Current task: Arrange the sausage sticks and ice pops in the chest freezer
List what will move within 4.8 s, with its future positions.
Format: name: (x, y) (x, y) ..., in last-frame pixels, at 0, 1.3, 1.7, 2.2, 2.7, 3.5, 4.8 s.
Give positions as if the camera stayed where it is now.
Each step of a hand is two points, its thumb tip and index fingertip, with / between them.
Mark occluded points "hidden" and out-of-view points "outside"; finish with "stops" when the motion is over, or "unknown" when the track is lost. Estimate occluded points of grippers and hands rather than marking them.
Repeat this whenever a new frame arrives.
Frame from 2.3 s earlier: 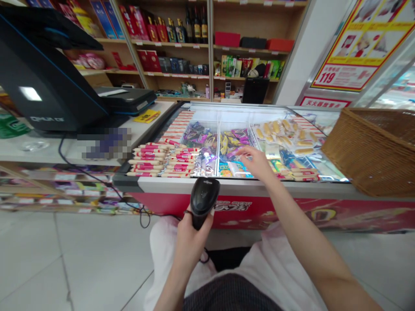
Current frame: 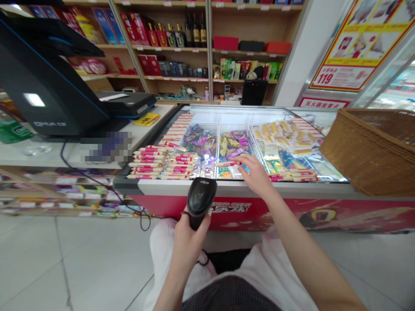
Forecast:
black handheld barcode scanner: (201, 199) (194, 201) (197, 201) (201, 199) (201, 195) (206, 197) (191, 201)
sausage stick with red label: hidden (187, 155) (203, 156) (206, 163) (208, 162) (275, 159) hidden
left hand: (210, 212)/(203, 207) (202, 214)/(197, 211) (205, 213)/(200, 211) (209, 211)/(203, 208) (209, 208)/(204, 209) (215, 210)/(208, 207) (199, 214)/(194, 211)
right hand: (238, 165)/(231, 161) (198, 155)/(191, 154) (215, 155)/(207, 154) (218, 164)/(212, 161) (221, 164)/(214, 159) (288, 166)/(277, 160) (191, 148)/(190, 149)

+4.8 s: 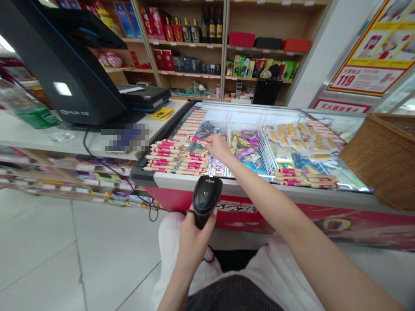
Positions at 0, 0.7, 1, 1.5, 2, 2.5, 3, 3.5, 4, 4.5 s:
black handheld barcode scanner: (207, 197) (215, 196) (215, 195) (216, 196) (223, 195) (215, 196) (210, 197) (216, 196) stops
sausage stick with red label: (198, 141) (223, 165) (224, 165) (251, 161) (289, 165) (289, 166) (289, 166) hidden hidden hidden
sausage stick with red label: hidden hidden hidden hidden hidden (197, 155) (197, 154) (222, 160) (224, 162) (230, 162)
left hand: (215, 210)/(209, 207) (224, 208)/(216, 205) (225, 208)/(218, 207) (224, 210)/(217, 206) (232, 209)/(223, 204) (224, 209)/(216, 205) (218, 209)/(211, 206) (224, 208)/(217, 204) stops
right hand: (206, 144)/(204, 145) (231, 168)/(228, 167) (233, 168)/(229, 167) (263, 163)/(257, 160) (297, 167)/(288, 161) (220, 161)/(214, 158) (206, 154)/(202, 156) (229, 163)/(225, 160) (234, 166)/(228, 162) (241, 164)/(234, 161)

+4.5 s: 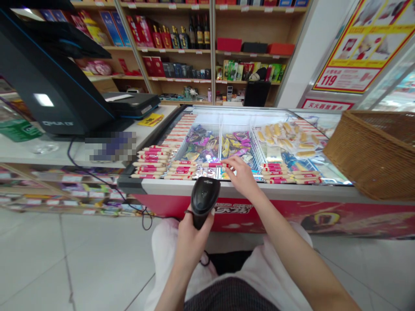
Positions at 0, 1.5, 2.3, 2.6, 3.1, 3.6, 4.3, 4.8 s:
black handheld barcode scanner: (204, 198) (199, 200) (206, 199) (207, 199) (203, 196) (204, 198) (213, 197) (211, 199)
sausage stick with red label: (184, 162) (184, 161) (212, 162) (213, 165) (213, 166) (215, 166) (307, 165) hidden
left hand: (212, 210)/(206, 206) (207, 212)/(201, 208) (214, 211)/(208, 209) (215, 210)/(209, 208) (212, 208)/(205, 207) (213, 210)/(206, 207) (223, 210)/(215, 208) (219, 212)/(212, 209)
right hand: (227, 166)/(220, 163) (193, 163)/(191, 162) (222, 164)/(218, 164) (221, 168)/(218, 165) (220, 167)/(218, 167) (224, 168)/(221, 166) (313, 166)/(307, 163) (286, 159)/(277, 158)

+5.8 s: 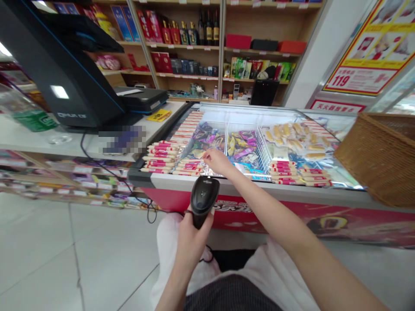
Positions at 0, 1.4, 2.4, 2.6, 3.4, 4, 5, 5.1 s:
black handheld barcode scanner: (204, 197) (215, 195) (220, 195) (217, 195) (205, 198) (212, 196) stops
sausage stick with red label: (195, 160) (229, 165) hidden hidden hidden hidden hidden hidden
sausage stick with red label: hidden hidden hidden hidden (203, 162) (218, 167) (277, 153) (295, 152)
left hand: (213, 209)/(206, 205) (224, 208)/(216, 205) (230, 208)/(221, 205) (226, 209)/(218, 206) (213, 211)/(206, 207) (221, 207)/(213, 204) (220, 209)/(212, 207) (221, 209)/(213, 208)
right hand: (206, 159)/(203, 159) (241, 160)/(238, 161) (317, 160)/(307, 155) (269, 158)/(261, 157) (213, 162)/(210, 161) (227, 168)/(224, 166) (284, 156)/(280, 152) (303, 156)/(297, 150)

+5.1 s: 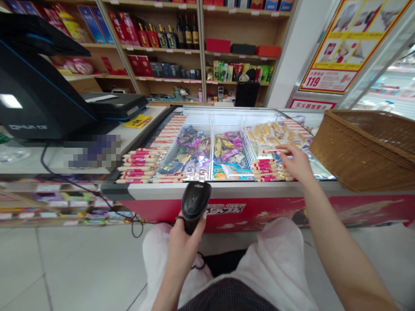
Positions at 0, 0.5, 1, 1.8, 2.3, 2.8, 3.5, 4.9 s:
black handheld barcode scanner: (195, 202) (200, 202) (190, 205) (189, 205) (194, 204) (196, 203) (196, 203) (186, 207)
sausage stick with red label: hidden (171, 177) (171, 177) (193, 173) (203, 172) (207, 170) (213, 170) hidden
left hand: (204, 216)/(197, 215) (208, 215)/(201, 213) (198, 219)/(192, 217) (198, 217)/(191, 214) (203, 216)/(197, 213) (205, 214)/(199, 211) (204, 215)/(197, 213) (195, 220)/(190, 218)
right hand: (281, 154)/(275, 148) (295, 155)/(285, 154) (191, 176)/(186, 175) (203, 168)/(199, 168) (211, 171)/(208, 171) (212, 172)/(208, 170) (221, 171)/(217, 167) (184, 180)/(183, 180)

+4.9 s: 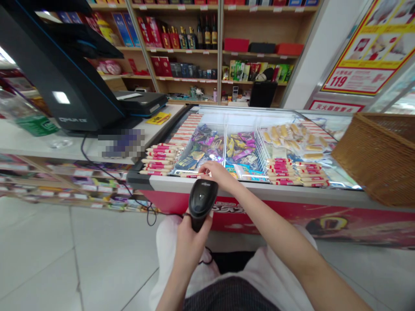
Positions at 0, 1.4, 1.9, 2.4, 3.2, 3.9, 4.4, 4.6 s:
black handheld barcode scanner: (202, 200) (213, 197) (212, 196) (214, 197) (191, 202) (190, 202) (204, 198) (207, 198)
sausage stick with red label: (191, 175) (222, 169) (222, 168) (278, 154) hidden hidden hidden hidden
sausage stick with red label: hidden hidden hidden hidden (172, 147) (179, 144) (215, 166) (217, 165)
left hand: (210, 214)/(205, 211) (221, 208)/(213, 206) (221, 209)/(214, 207) (222, 210)/(215, 208) (199, 215)/(195, 215) (197, 214)/(194, 214) (211, 211)/(206, 208) (215, 210)/(209, 207)
right hand: (200, 175)/(199, 175) (227, 170)/(223, 166) (228, 170)/(223, 166) (285, 155)/(279, 152) (185, 150)/(179, 149) (188, 146)/(188, 146) (224, 160)/(226, 164) (226, 159)/(228, 163)

